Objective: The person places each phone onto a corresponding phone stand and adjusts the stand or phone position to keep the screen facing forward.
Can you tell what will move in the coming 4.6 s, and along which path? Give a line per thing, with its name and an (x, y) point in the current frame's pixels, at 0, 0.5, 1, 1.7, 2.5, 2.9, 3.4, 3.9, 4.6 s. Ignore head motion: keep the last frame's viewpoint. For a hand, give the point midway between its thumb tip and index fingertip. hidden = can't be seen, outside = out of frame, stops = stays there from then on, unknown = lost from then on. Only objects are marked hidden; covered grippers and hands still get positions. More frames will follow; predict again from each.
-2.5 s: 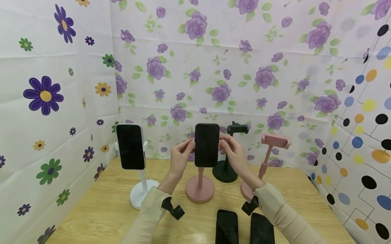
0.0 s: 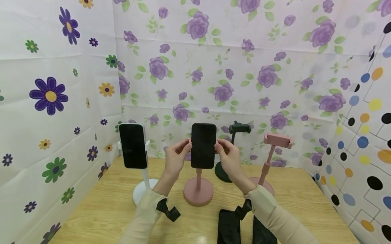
black smartphone: (203, 146) (202, 147) (201, 147) (194, 147) (193, 148) (192, 149) (189, 149) (184, 149) (178, 150)
pink phone stand: (199, 178) (198, 179) (197, 180) (191, 180) (191, 181) (190, 182) (187, 182) (184, 183) (179, 183)
left hand: (189, 141) (188, 141) (186, 142) (180, 142) (178, 142) (178, 142) (174, 142) (171, 143) (164, 143)
right hand: (211, 142) (211, 142) (209, 142) (203, 143) (201, 145) (201, 145) (197, 145) (194, 145) (188, 145)

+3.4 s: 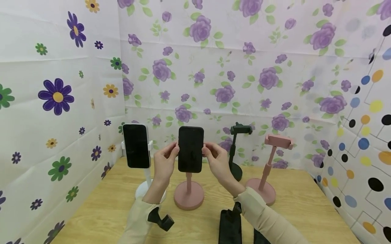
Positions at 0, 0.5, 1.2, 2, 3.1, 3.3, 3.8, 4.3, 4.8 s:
black smartphone: (191, 149) (186, 149) (180, 150) stops
left hand: (176, 143) (173, 143) (166, 143) (166, 144) (166, 144) (166, 145) (166, 145) (166, 146) (163, 148)
right hand: (199, 145) (196, 146) (190, 146) (190, 147) (191, 148) (191, 148) (190, 147) (193, 148) (197, 153)

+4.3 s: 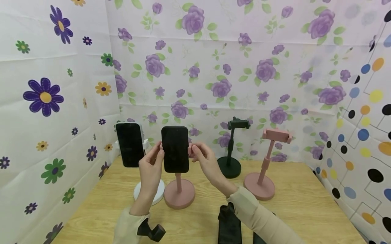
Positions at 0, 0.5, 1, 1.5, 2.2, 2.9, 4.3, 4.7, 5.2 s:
left hand: (161, 144) (157, 147) (154, 151) (160, 156) (179, 170) (199, 180) (214, 179) (215, 178) (216, 170)
right hand: (189, 146) (193, 150) (197, 154) (202, 158) (210, 163) (213, 172) (223, 191) (224, 196) (226, 197)

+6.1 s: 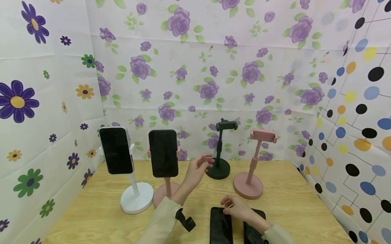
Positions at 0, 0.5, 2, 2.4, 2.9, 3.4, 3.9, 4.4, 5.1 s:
left hand: (208, 157) (207, 150) (210, 138) (213, 132) (212, 129) (214, 127) (217, 126) stops
right hand: (220, 205) (220, 205) (219, 212) stops

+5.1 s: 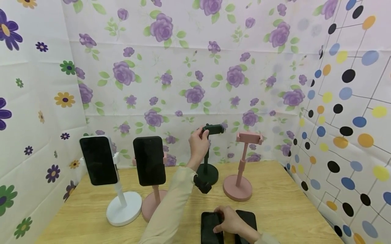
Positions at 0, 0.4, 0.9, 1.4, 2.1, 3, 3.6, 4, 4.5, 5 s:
dark green phone stand: (206, 155) (207, 155) (206, 155) (204, 158) (204, 161) (201, 164) stops
black smartphone: (212, 230) (212, 230) (212, 230) (212, 231) (210, 230) (208, 230) (206, 231) (206, 232) (205, 231) (204, 228)
left hand: (205, 128) (206, 129) (205, 130) (204, 131) (201, 133) (199, 136) stops
right hand: (210, 218) (210, 218) (210, 218) (210, 220) (208, 218) (208, 217) (207, 219) (207, 224) (208, 225) (204, 218)

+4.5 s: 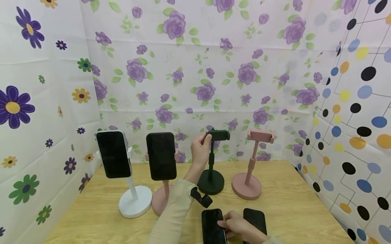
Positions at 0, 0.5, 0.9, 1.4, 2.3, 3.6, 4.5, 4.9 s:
black smartphone: (214, 228) (213, 224) (213, 222) (213, 220) (214, 211) (217, 200) (217, 192) (218, 186)
right hand: (217, 222) (213, 215) (214, 211) (214, 207) (214, 196) (218, 186) (219, 179) (219, 174)

